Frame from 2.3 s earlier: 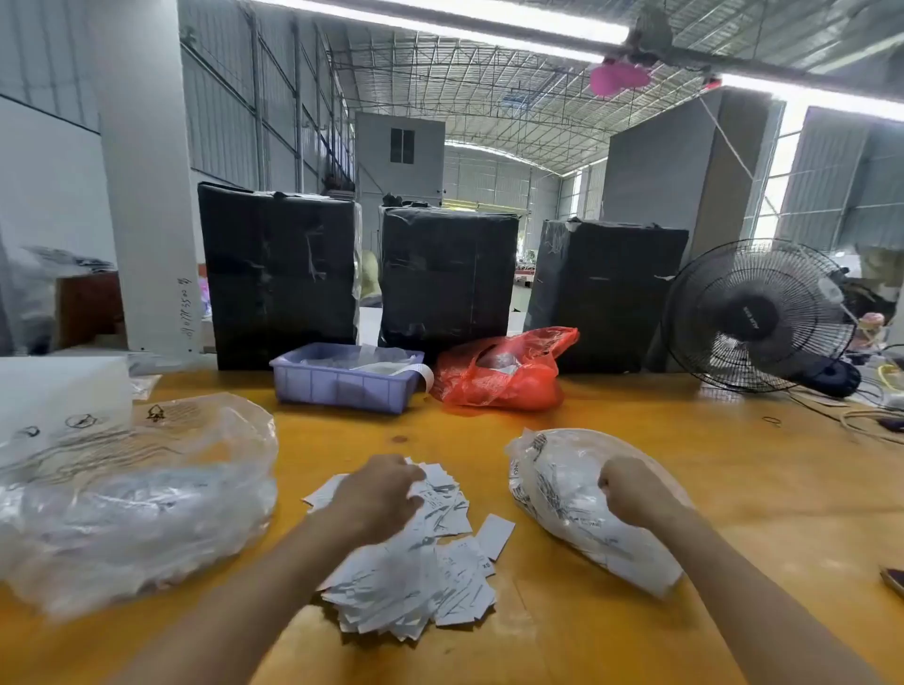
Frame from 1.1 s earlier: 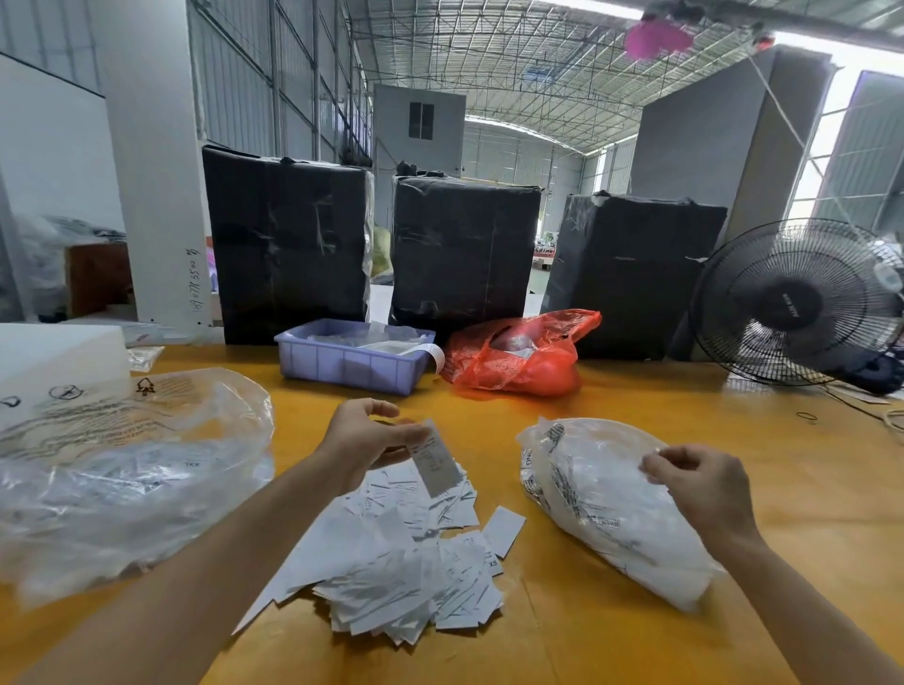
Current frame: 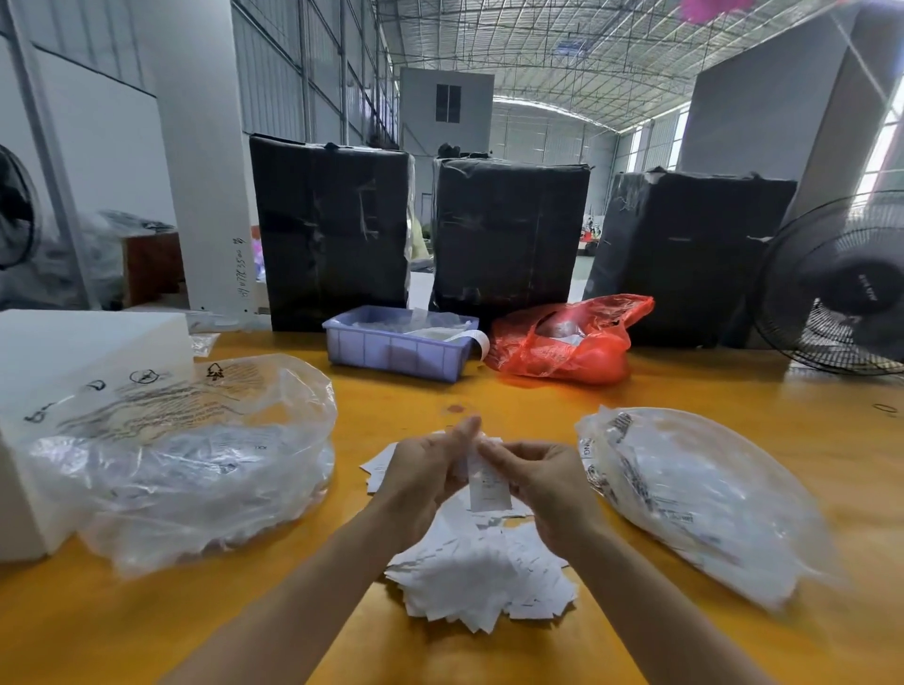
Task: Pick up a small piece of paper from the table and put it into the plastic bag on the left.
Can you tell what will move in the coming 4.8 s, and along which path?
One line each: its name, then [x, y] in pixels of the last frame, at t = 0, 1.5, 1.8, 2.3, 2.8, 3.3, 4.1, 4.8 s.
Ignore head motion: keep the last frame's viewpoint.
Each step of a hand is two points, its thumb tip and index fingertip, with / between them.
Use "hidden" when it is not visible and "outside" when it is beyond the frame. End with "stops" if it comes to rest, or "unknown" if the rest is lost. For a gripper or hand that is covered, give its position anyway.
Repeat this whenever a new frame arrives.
small white paper label: [487, 480] [537, 416] [531, 416] [519, 435] [526, 427] [502, 452] [515, 429] [519, 425]
left hand: [475, 423]/[491, 456] [484, 438]/[466, 434] [487, 439]/[471, 434] [480, 437]/[469, 434] [487, 440]/[458, 425] [476, 438]/[456, 427] [477, 434]/[450, 425] [472, 427]/[451, 425]
right hand: [479, 443]/[475, 451] [524, 399]/[530, 390] [522, 398]/[531, 402] [507, 414]/[519, 414] [517, 405]/[530, 410] [487, 437]/[501, 436] [505, 418]/[520, 420] [510, 414]/[525, 417]

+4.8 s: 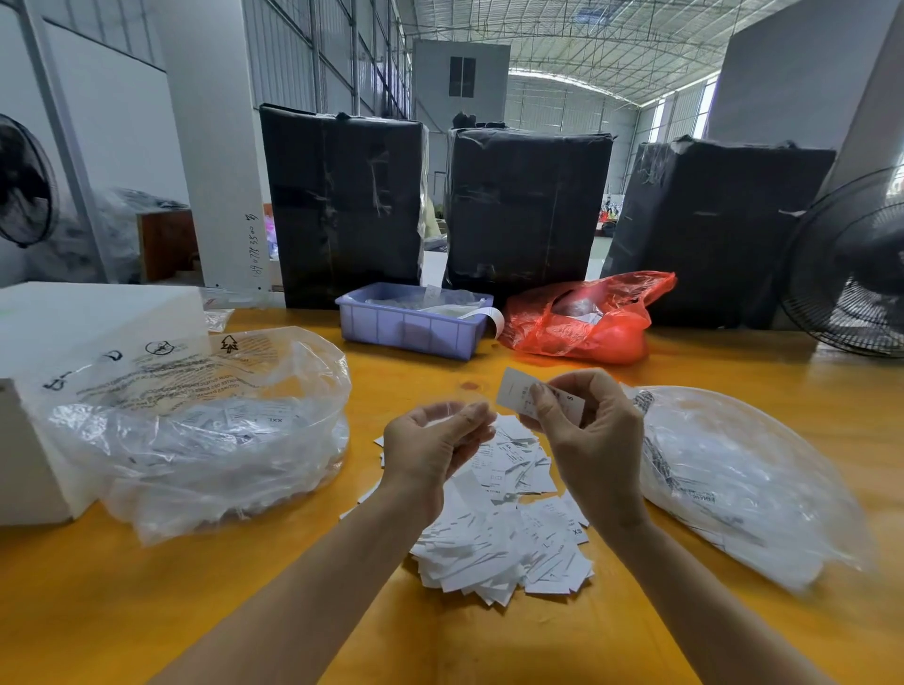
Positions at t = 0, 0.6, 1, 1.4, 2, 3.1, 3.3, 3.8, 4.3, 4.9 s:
small white paper label: [538, 398] [528, 411] [507, 436] [482, 427] [465, 425] [488, 470] [488, 471] [493, 451] [494, 451] [526, 441]
left hand: [489, 401]/[467, 399] [489, 407]/[464, 401] [483, 411]/[457, 404] [507, 434]/[481, 419] [501, 422]/[484, 422] [504, 477]/[498, 464] [505, 480]/[497, 464] [508, 471]/[493, 456] [506, 449]/[494, 452] [502, 436]/[500, 443]
right hand: [529, 388]/[545, 390] [519, 401]/[533, 404] [502, 427]/[514, 424] [500, 409]/[485, 416] [490, 443]/[485, 435] [500, 430]/[494, 441] [502, 439]/[496, 447] [505, 440]/[508, 444] [506, 448]/[500, 426] [535, 436]/[517, 418]

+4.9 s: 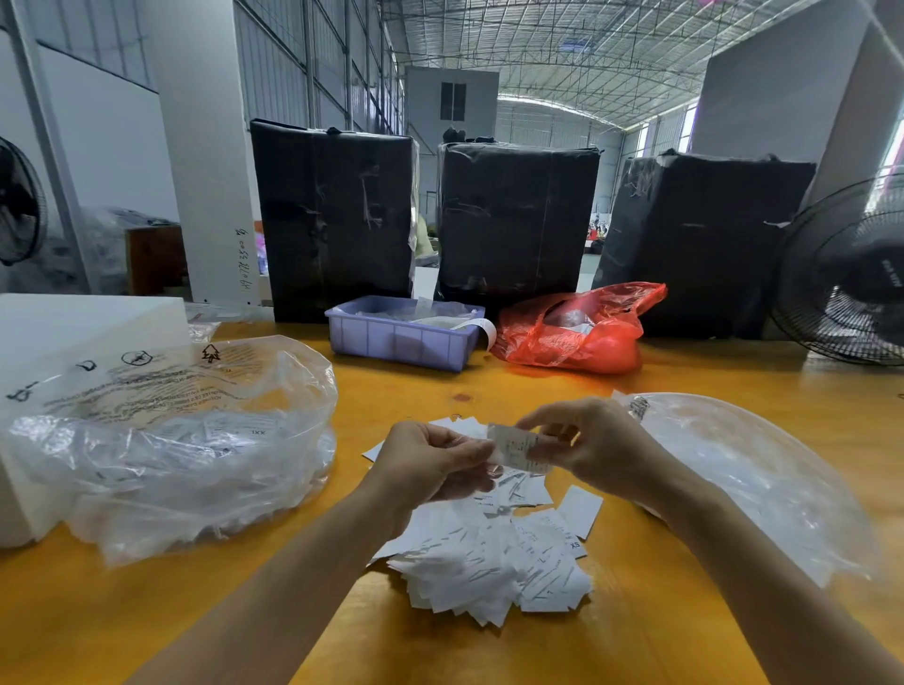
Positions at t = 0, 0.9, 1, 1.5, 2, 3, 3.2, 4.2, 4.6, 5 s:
small white paper label: [520, 449] [537, 398] [534, 399] [522, 412] [482, 444] [314, 379] hidden hidden hidden hidden
left hand: [495, 444]/[492, 452] [495, 426]/[495, 436] [494, 427]/[494, 434] [486, 430]/[482, 430] [497, 438]/[480, 429] [306, 377]/[304, 376] [166, 405]/[173, 404] [457, 442]/[461, 430] [487, 511]/[475, 472] [506, 426]/[499, 448]
right hand: [528, 444]/[510, 425] [521, 401]/[525, 394] [516, 403]/[521, 396] [501, 423]/[506, 414] [500, 415]/[474, 451] [588, 383]/[580, 380] [655, 393]/[654, 398] [689, 462]/[686, 456] [684, 432]/[705, 442] [550, 414]/[539, 393]

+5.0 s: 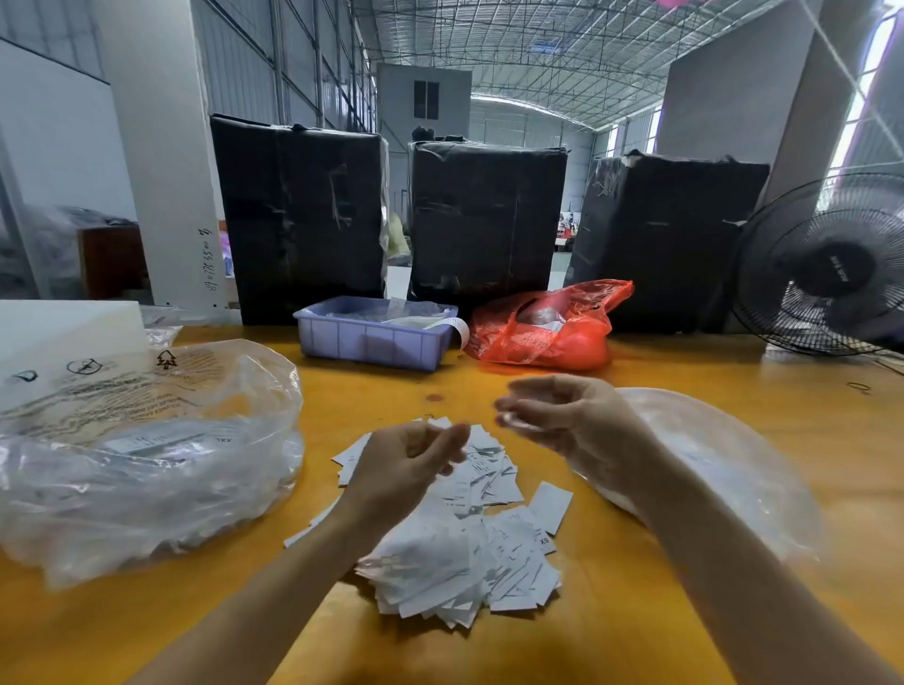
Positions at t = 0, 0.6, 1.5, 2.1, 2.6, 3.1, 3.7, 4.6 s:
small white paper label: hidden hidden hidden hidden [486, 445] [501, 458] [513, 452] [517, 451]
small clear plastic sleeve: hidden [458, 441] hidden hidden [422, 474] hidden hidden hidden
left hand: [472, 426]/[468, 449] [452, 441]/[450, 440] [399, 437]/[379, 435] [389, 416]/[377, 417] [436, 420]/[444, 438] [468, 456]/[468, 461] [477, 462]/[475, 468] [486, 491]/[484, 485]
right hand: [516, 413]/[507, 392] [467, 429]/[464, 437] [425, 519]/[420, 491] [372, 518]/[387, 546] [481, 446]/[485, 439] [491, 462]/[499, 443] [503, 448]/[500, 465] [504, 454]/[508, 447]

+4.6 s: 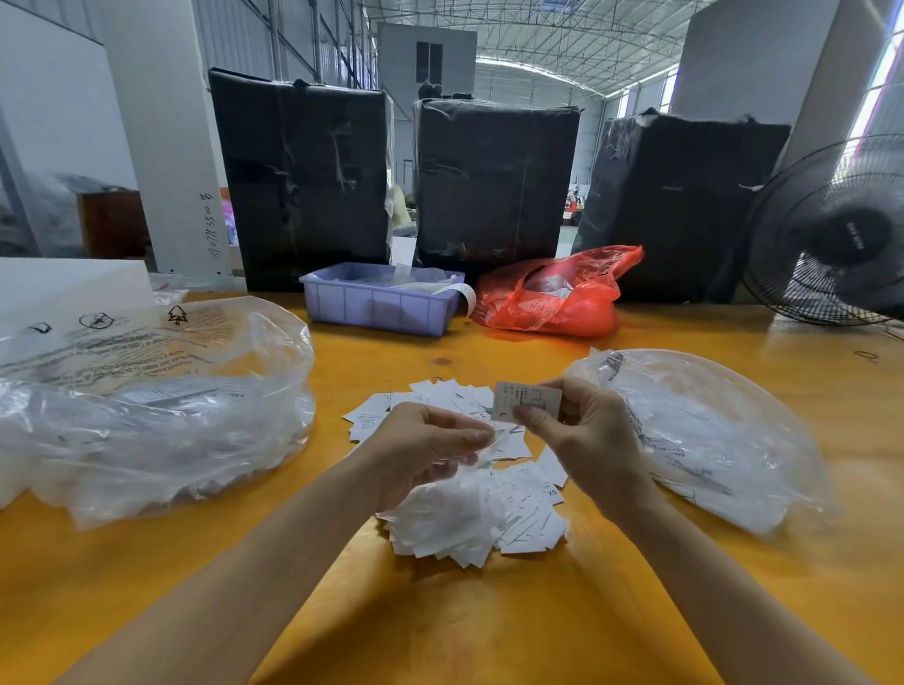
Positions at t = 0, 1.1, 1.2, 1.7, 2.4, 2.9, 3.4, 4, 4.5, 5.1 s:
small white paper label: [527, 404] [508, 422] [518, 415] [521, 412] [522, 411] [520, 414] [525, 410] [521, 416] [522, 409] [516, 421]
left hand: [496, 443]/[494, 437] [483, 447]/[479, 425] [486, 442]/[476, 419] [488, 441]/[478, 416] [488, 441]/[477, 415] [485, 440]/[475, 414] [484, 439]/[474, 414] [484, 441]/[475, 418] [496, 448]/[484, 422] [487, 435]/[491, 429]
right hand: [514, 408]/[518, 400] [498, 430]/[500, 422] [507, 416]/[508, 413] [512, 412]/[514, 410] [513, 411]/[515, 407] [510, 415]/[512, 410] [516, 409]/[519, 407] [512, 416]/[513, 412] [512, 412]/[516, 404] [507, 420]/[505, 415]

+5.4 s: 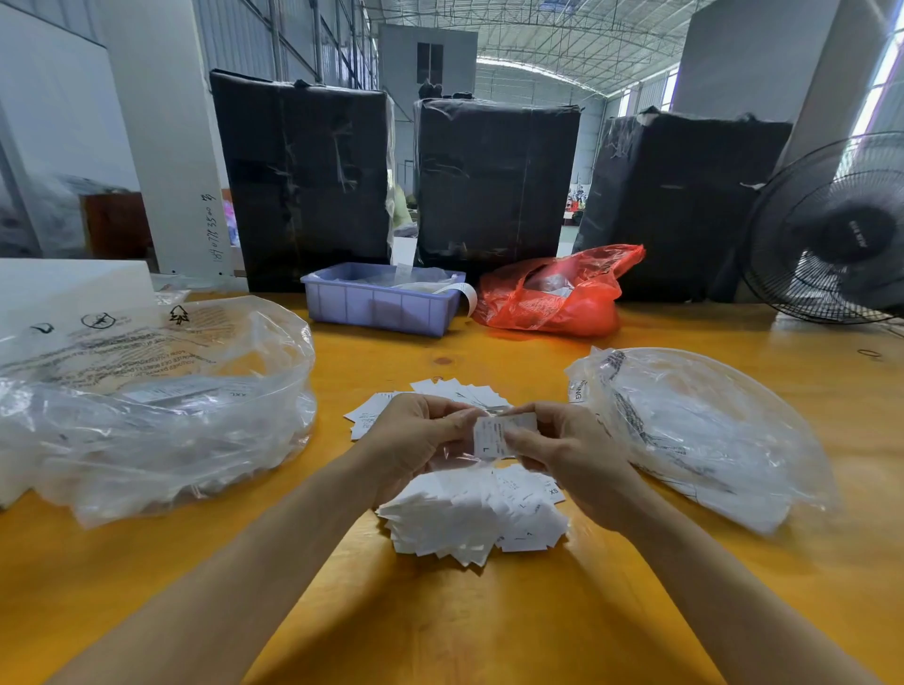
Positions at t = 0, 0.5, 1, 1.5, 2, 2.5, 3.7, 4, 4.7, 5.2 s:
small white paper label: [504, 435] [522, 405] [520, 408] [519, 412] [515, 417] [489, 447] [483, 434] [469, 428] hidden hidden
small clear plastic sleeve: [459, 463] [463, 456] [466, 448] [464, 453] [475, 450] [486, 447] [486, 431] [471, 425] hidden hidden
left hand: [478, 418]/[489, 422] [488, 434]/[479, 415] [489, 435]/[480, 415] [490, 437]/[479, 418] [480, 432]/[477, 417] [488, 435]/[487, 427] [481, 430]/[484, 434] [466, 427]/[460, 426] [173, 370]/[154, 356] [374, 326]/[374, 318]
right hand: [503, 431]/[491, 425] [527, 405]/[516, 401] [520, 413]/[514, 406] [520, 417]/[512, 409] [516, 422]/[508, 416] [497, 442]/[485, 403] [506, 420]/[514, 408] [498, 421]/[504, 405] [646, 405]/[668, 412] [668, 408]/[679, 420]

